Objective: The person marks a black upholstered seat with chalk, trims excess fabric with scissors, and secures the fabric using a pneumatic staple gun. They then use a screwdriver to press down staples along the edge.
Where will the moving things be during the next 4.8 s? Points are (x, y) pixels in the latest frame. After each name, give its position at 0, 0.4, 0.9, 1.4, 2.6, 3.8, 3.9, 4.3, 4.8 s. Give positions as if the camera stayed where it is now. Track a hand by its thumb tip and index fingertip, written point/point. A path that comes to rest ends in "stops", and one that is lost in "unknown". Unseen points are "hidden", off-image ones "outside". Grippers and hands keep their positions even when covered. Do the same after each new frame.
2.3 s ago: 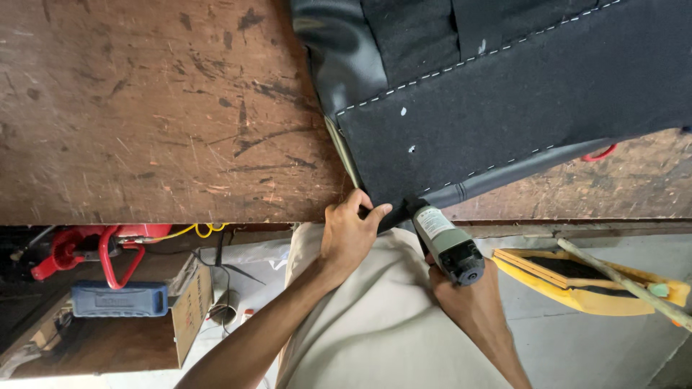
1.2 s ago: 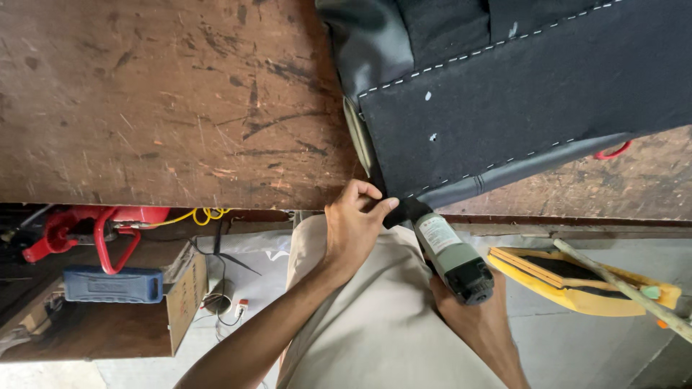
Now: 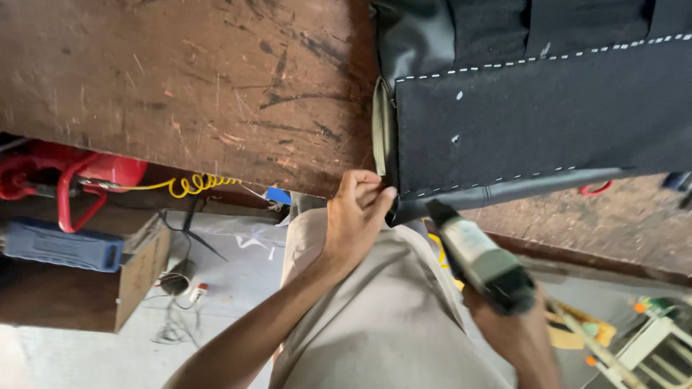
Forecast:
black upholstered seat: (535, 86) (567, 45) (553, 27) (554, 18) outside outside outside outside outside
pneumatic staple gun: (481, 259) (529, 250) (474, 206) (466, 197) (470, 172) (492, 131) (498, 118) (477, 122) (492, 95)
left hand: (391, 190)/(373, 178) (406, 176)/(382, 159) (404, 172)/(387, 154) (397, 177)/(386, 152) (419, 186)/(393, 159) stops
right hand: (466, 289)/(471, 278) (534, 293)/(525, 218) (487, 213)/(467, 183) (475, 207)/(460, 181) (492, 184)/(475, 160) (502, 155)/(495, 130) (508, 143)/(500, 119) (503, 125)/(495, 117) (507, 121)/(509, 102)

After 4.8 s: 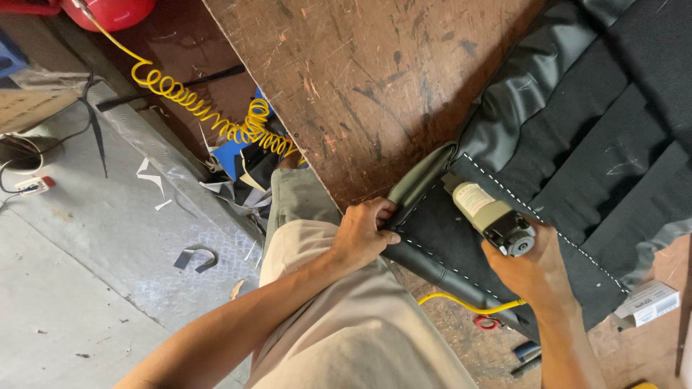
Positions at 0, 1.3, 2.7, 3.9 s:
black upholstered seat: (573, 178) (566, 167) (529, 178) (549, 129)
pneumatic staple gun: (489, 216) (478, 185) outside (445, 358)
left hand: (395, 239)/(393, 210) (391, 230)/(392, 195) (505, 330)/(527, 335) (502, 301)/(493, 301)
right hand: (488, 238)/(494, 228) (479, 204)/(487, 194) outside (432, 366)/(437, 358)

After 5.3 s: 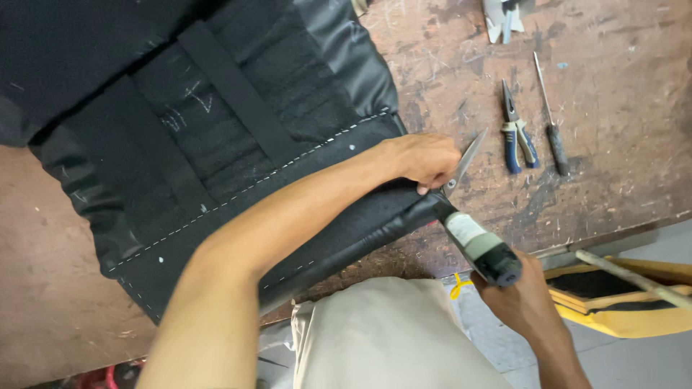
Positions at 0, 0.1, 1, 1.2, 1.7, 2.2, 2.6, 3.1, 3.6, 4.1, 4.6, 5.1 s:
black upholstered seat: (205, 124) (205, 130) (228, 156) (224, 149) (238, 162) (239, 165) (241, 173) (241, 179) (237, 174) (242, 181) stops
pneumatic staple gun: (478, 244) (468, 237) (468, 225) (472, 228) (456, 243) (451, 233) (452, 245) (439, 257) (423, 248) (413, 256) (399, 263) (384, 273)
left hand: (424, 188)/(430, 184) (424, 189)/(434, 184) (441, 186)/(447, 184) (438, 176)/(447, 169) (386, 239)/(397, 213) (386, 236)/(397, 213) (385, 241)/(394, 216) (371, 249)/(379, 226) (361, 250)/(369, 229) (349, 255)/(355, 235) (331, 263)/(338, 244) (318, 273)/(324, 253)
right hand: (475, 273)/(485, 259) (470, 267)/(479, 253) (461, 244)/(465, 230) (466, 254)/(459, 236) (457, 267)/(464, 259) (449, 257)/(451, 246) (451, 270)/(455, 262) (437, 282)/(443, 273) (418, 270)/(423, 259) (405, 274)/(410, 264) (391, 282)/(396, 270) (375, 297)/(374, 285)

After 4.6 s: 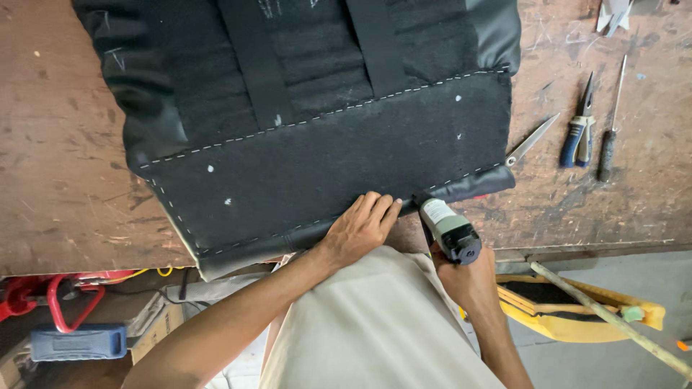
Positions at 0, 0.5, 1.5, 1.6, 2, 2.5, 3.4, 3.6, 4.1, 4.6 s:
black upholstered seat: (314, 97) (319, 96) (308, 77) (307, 69) (289, 30) (295, 30) (302, 121) stops
pneumatic staple gun: (448, 229) (433, 236) (491, 278) (523, 284) (558, 270) (584, 246) (556, 178) (554, 178) (573, 156) (553, 153)
left hand: (383, 215)/(398, 196) (366, 222)/(381, 203) (367, 231)/(370, 211) (384, 212)/(390, 196) (492, 137)/(489, 138) (470, 139)/(477, 107) (491, 171)/(486, 122) stops
right hand: (437, 246)/(442, 236) (419, 257)/(418, 245) (463, 301)/(477, 269) (491, 304)/(504, 275) (536, 290)/(541, 265) (577, 271)/(582, 261) (576, 202)/(551, 158) (575, 191)/(550, 161) (590, 180)/(565, 140) (579, 169)/(550, 138)

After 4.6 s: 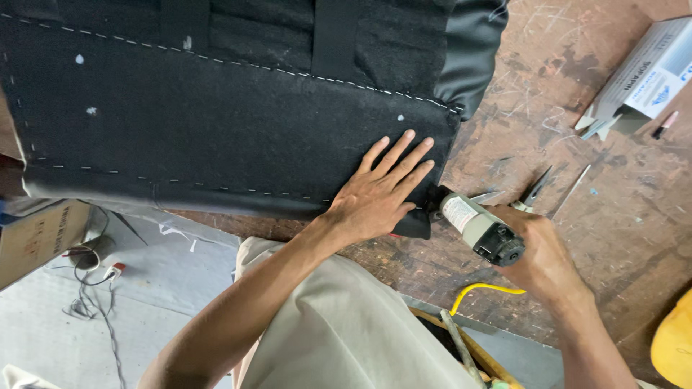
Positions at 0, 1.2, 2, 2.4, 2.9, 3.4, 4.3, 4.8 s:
pneumatic staple gun: (478, 227) (495, 191) (500, 178) (505, 170) (522, 166) (501, 153) (567, 216) hidden
left hand: (413, 211)/(429, 163) (416, 210)/(430, 158) (418, 211)/(431, 160) (417, 210)/(429, 158) (418, 209)/(430, 159) (419, 209)/(429, 158) (414, 199)/(430, 147) (373, 210)/(373, 178)
right hand: (492, 254)/(482, 211) (512, 218)/(504, 193) (511, 211)/(511, 179) (515, 202)/(512, 177) (527, 198)/(530, 180) (512, 184)/(522, 174) (544, 235)/(554, 221) unknown

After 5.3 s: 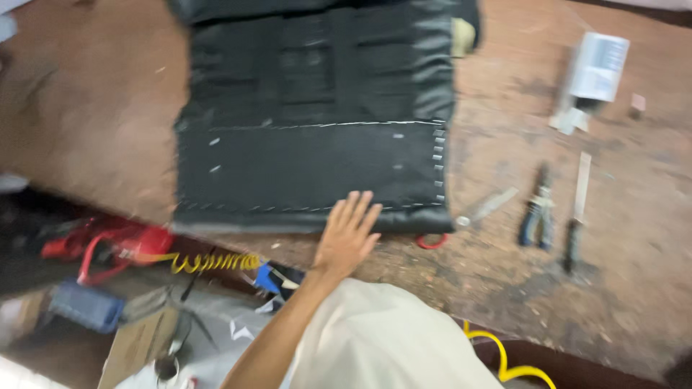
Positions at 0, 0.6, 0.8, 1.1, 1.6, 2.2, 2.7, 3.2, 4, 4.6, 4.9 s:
black upholstered seat: (314, 92) (314, 92) (314, 92) (314, 92) (314, 92) (314, 92) (308, 69) (304, 71) (268, 94) stops
red-handled scissors: (464, 220) (464, 220) (477, 213) (471, 219) (507, 250) (476, 247) (454, 241) (460, 248) (453, 293) (461, 250) (466, 237)
left hand: (378, 236)/(376, 204) (448, 245)/(458, 230) (469, 228)/(468, 221) (467, 229)/(467, 219) (520, 245)/(509, 235) (439, 243)/(445, 230) (234, 152)/(206, 136) (232, 157)/(201, 140) (227, 167)/(200, 144) (378, 256)/(389, 237) (377, 259)/(388, 239)
right hand: (663, 284)/(668, 288) outside outside outside (659, 217)/(648, 216) (498, 196)/(490, 196) (446, 177)/(458, 185) (442, 187)/(457, 197) (435, 242)/(447, 249) (401, 196)/(408, 200) (400, 198)/(410, 200)

